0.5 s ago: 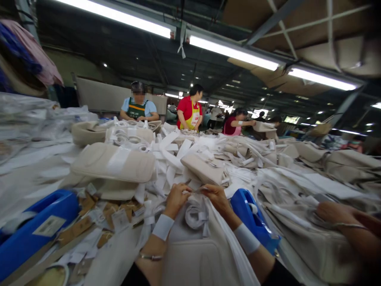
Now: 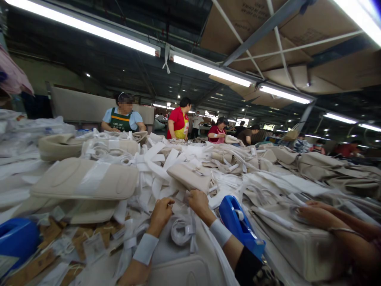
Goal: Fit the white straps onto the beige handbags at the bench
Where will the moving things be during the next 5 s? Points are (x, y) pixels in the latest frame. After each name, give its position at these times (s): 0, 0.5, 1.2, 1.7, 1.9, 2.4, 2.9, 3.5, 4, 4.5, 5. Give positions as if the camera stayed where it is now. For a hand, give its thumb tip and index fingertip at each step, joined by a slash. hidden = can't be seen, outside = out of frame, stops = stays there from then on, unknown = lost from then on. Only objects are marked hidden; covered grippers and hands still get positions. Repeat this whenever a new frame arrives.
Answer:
long white wrapping strip: hidden hidden hidden hidden hidden hidden hidden hidden hidden (193, 231) (198, 200)
left hand: (170, 206)/(175, 203) (163, 197)/(168, 192) (165, 219)/(167, 220) (163, 221)/(167, 218) (163, 221)/(167, 219) (165, 225)/(168, 220) (166, 225)/(168, 220) (165, 219)/(167, 218) (164, 219)/(167, 218) (172, 215)/(180, 205) (182, 233)/(184, 224)
right hand: (190, 198)/(189, 200) (160, 283)/(152, 275) (169, 274)/(159, 274) (211, 217)/(210, 219) (212, 217)/(208, 217) (212, 215)/(210, 221) (211, 211)/(213, 216) (222, 214)/(221, 216) (234, 229)/(234, 234) (193, 238)/(204, 241) (212, 199)/(212, 198)

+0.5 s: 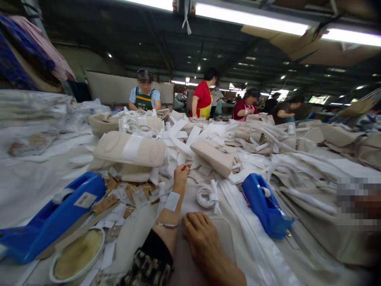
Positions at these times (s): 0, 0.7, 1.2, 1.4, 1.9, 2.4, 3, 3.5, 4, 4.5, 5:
long white wrapping strip: hidden hidden hidden hidden hidden hidden hidden hidden (220, 196) (225, 171) (255, 197)
left hand: (188, 168)/(192, 164) (191, 186)/(192, 187) (189, 186)/(192, 185) (188, 186)/(192, 186) (190, 190)/(193, 186) (191, 190)/(193, 187) (191, 185)/(192, 185) (189, 185)/(192, 185) (199, 181)/(205, 175) (208, 196)/(210, 190) (197, 175)/(202, 174)
right hand: (190, 228)/(183, 221) (197, 223)/(189, 221) (233, 189)/(232, 191) (234, 190)/(230, 189) (235, 189)/(231, 193) (233, 185)/(235, 190) (246, 189)/(244, 190) (259, 202)/(257, 206) (220, 201)/(230, 205) (242, 170)/(240, 170) unknown

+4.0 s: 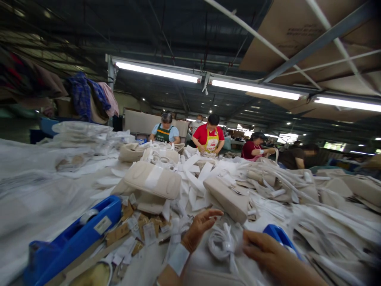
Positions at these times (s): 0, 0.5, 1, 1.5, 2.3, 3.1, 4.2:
long white wrapping strip: (239, 242) (243, 215) (279, 253) (224, 246) (237, 244) outside (233, 260)
left hand: (216, 222)/(222, 215) (226, 242)/(226, 235) (213, 214)/(217, 214) (214, 216)/(216, 211) (214, 218)/(221, 217) (212, 220)/(212, 227) (212, 226)/(211, 227)
right hand: (241, 249)/(251, 257) (260, 216)/(258, 216) unknown

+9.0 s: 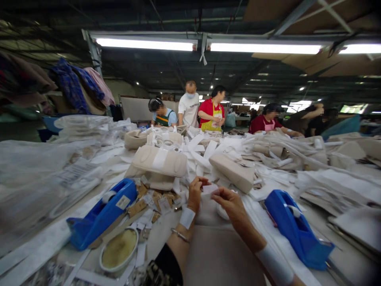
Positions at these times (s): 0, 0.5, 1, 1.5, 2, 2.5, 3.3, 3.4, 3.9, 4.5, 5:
long white wrapping strip: (208, 195) (211, 223) (209, 223) (211, 229) (210, 229) (211, 228) (213, 223) (213, 227) (212, 232) (216, 243) outside
left hand: (202, 184)/(207, 183) (212, 197)/(217, 198) (214, 201)/(218, 198) (212, 199)/(217, 199) (214, 197)/(219, 197) (213, 188)/(215, 190) (206, 265)/(220, 257) (207, 268)/(222, 260) (211, 284)/(221, 267) (212, 285)/(223, 269) (215, 285)/(222, 266)
right hand: (212, 197)/(212, 198) (218, 245)/(213, 255) (214, 254)/(211, 258) (227, 270)/(210, 260) (221, 282)/(209, 279) outside outside outside unknown

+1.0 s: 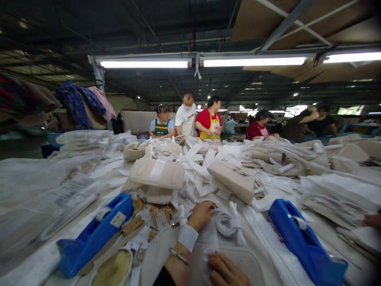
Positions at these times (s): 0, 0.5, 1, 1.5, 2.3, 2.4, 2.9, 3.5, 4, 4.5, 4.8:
beige handbag: (210, 266) (210, 266) (210, 266) (210, 266) (210, 266) (210, 266) (210, 266) (210, 266) (210, 266) outside outside
long white wrapping strip: (208, 238) (210, 246) (209, 246) (209, 244) (211, 239) (211, 243) (210, 250) (214, 263) outside outside (212, 280)
left hand: (213, 213)/(217, 210) (212, 211)/(217, 210) (213, 209)/(218, 209) (211, 199)/(213, 201) outside/(220, 280) outside/(222, 284) outside outside outside outside outside
right hand: (213, 276)/(210, 280) outside/(208, 284) outside outside outside outside unknown

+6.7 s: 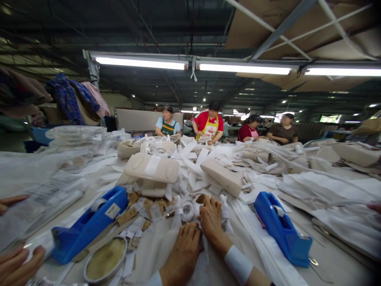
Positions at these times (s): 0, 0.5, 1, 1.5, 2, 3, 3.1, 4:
long white wrapping strip: (204, 250) (205, 248) (202, 252) (203, 239) (204, 239) (202, 257) (203, 258) (204, 261)
right hand: (201, 212)/(201, 213) (210, 205)/(204, 202) (323, 224)/(318, 222) (291, 218)/(289, 217) (315, 227)/(316, 225) (274, 248)/(280, 262) (240, 236)/(240, 247) (200, 212)/(198, 211)

